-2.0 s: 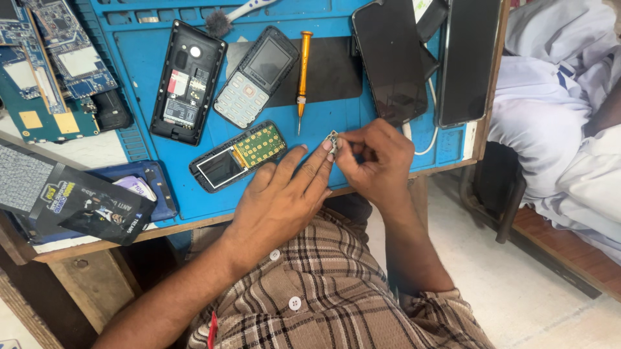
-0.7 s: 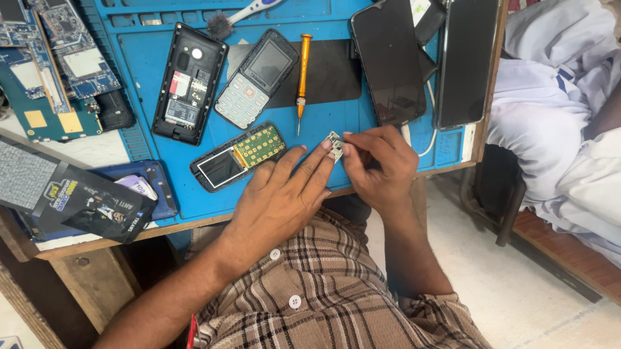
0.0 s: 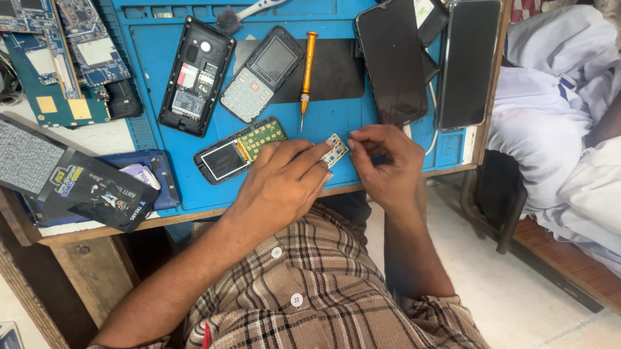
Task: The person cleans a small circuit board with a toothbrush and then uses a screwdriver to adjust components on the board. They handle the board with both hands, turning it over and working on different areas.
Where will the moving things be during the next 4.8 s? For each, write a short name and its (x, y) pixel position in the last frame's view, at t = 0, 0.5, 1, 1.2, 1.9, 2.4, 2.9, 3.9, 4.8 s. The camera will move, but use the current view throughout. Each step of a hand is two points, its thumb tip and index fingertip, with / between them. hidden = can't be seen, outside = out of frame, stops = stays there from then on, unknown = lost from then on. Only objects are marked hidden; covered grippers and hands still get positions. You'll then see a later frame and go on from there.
small white circuit board: (331, 152) (329, 153) (327, 154) (324, 151) (323, 150) (313, 143) (316, 146) (318, 154) (319, 151)
thin metal blade: (350, 143) (345, 145) (361, 145) (357, 144) (343, 134) (350, 130) (362, 128) (338, 135) (333, 134)
left hand: (327, 178)/(322, 167) (322, 174)/(326, 157) (320, 175)/(323, 160) (318, 174)/(324, 164) (311, 174)/(318, 161) (309, 164)/(321, 147) (321, 163)/(322, 118) (309, 155)/(317, 136) (306, 150)/(316, 139)
right hand: (349, 136)/(355, 129) (353, 147)/(355, 146) (363, 149)/(371, 148) (361, 147)/(368, 143) (341, 133)/(349, 124) (348, 130)/(366, 119) (360, 129)/(375, 120) (336, 137)/(353, 121) (335, 136)/(337, 118)

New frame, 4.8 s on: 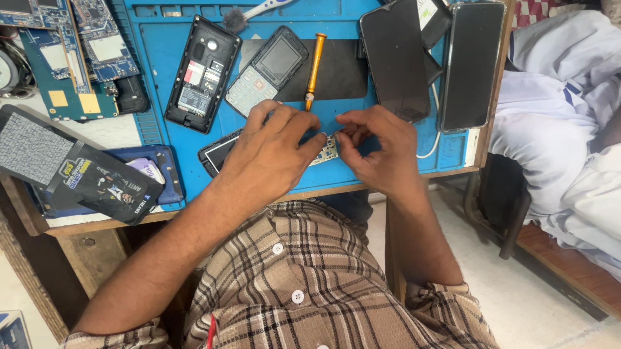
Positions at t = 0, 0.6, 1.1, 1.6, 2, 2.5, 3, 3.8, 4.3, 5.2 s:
left hand: (310, 149)/(319, 138) (313, 147)/(319, 136) (314, 150)/(319, 138) (315, 152)/(323, 137) (316, 159)/(319, 138) (314, 155)/(326, 134) (318, 156)/(325, 138) (323, 172)/(323, 140) (323, 170)/(323, 141) (310, 179)/(316, 144)
right hand: (338, 135)/(341, 117) (344, 130)/(340, 109) (343, 129)/(340, 107) (342, 129)/(338, 108) (354, 125)/(353, 108) (350, 131)/(352, 120) (349, 133)/(349, 119) (344, 139)/(346, 134) (358, 133)/(361, 128) (362, 143)/(366, 135)

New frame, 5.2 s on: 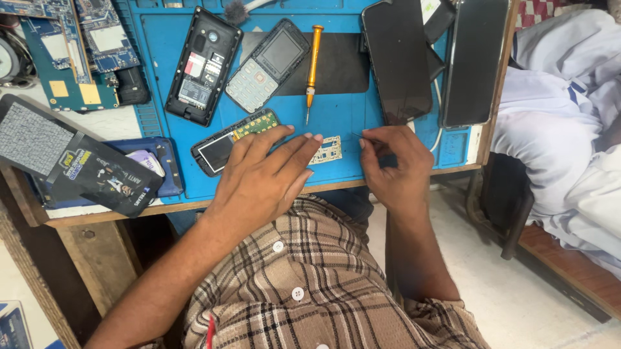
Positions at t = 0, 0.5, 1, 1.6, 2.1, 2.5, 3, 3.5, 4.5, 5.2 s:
left hand: (310, 174)/(317, 139) (320, 174)/(317, 153) (319, 159)/(325, 137) (322, 159)/(327, 135) (327, 157)/(328, 135) (333, 161)/(328, 133) (321, 157)/(330, 130) (333, 159)/(332, 128) (340, 180)/(329, 132) (340, 186)/(329, 131)
right hand: (363, 139)/(367, 130) (356, 146)/(357, 135) (351, 133)/(355, 124) (346, 135)/(353, 130) (347, 135)/(351, 130) (347, 136)/(350, 133) (346, 137)/(351, 129) stops

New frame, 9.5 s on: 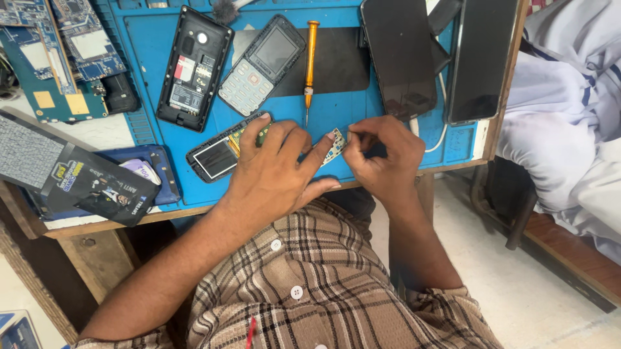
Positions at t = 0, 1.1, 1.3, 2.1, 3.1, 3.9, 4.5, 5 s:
small white circuit board: (330, 147) (335, 146) (335, 146) (333, 145) (336, 143) (334, 142) (335, 142) (339, 138)
left hand: (336, 187)/(327, 135) (330, 150)/(333, 135) (336, 152)/(334, 138) (336, 150)/(332, 139) (337, 152)/(333, 139) (336, 152)/(334, 136) (337, 151)/(333, 138) (341, 146)/(336, 132)
right hand: (350, 132)/(355, 126) (361, 143)/(361, 137) (358, 141)/(362, 136) (352, 139)/(358, 138) (357, 136)/(364, 132) (348, 145)/(353, 140) (350, 140)/(357, 137) (364, 138)/(370, 133)

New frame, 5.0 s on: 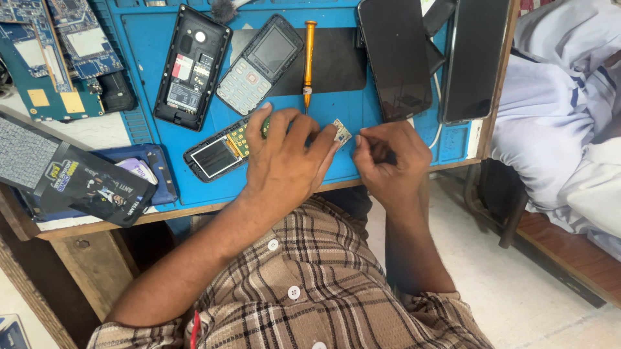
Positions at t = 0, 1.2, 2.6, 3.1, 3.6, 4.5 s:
left hand: (337, 143)/(332, 129) (326, 163)/(324, 139) (323, 161)/(320, 143) stops
right hand: (360, 136)/(366, 131) (358, 138)/(364, 131) (340, 130)/(348, 128) (352, 114)/(360, 115) (350, 120)/(356, 121) (350, 121)/(357, 118)

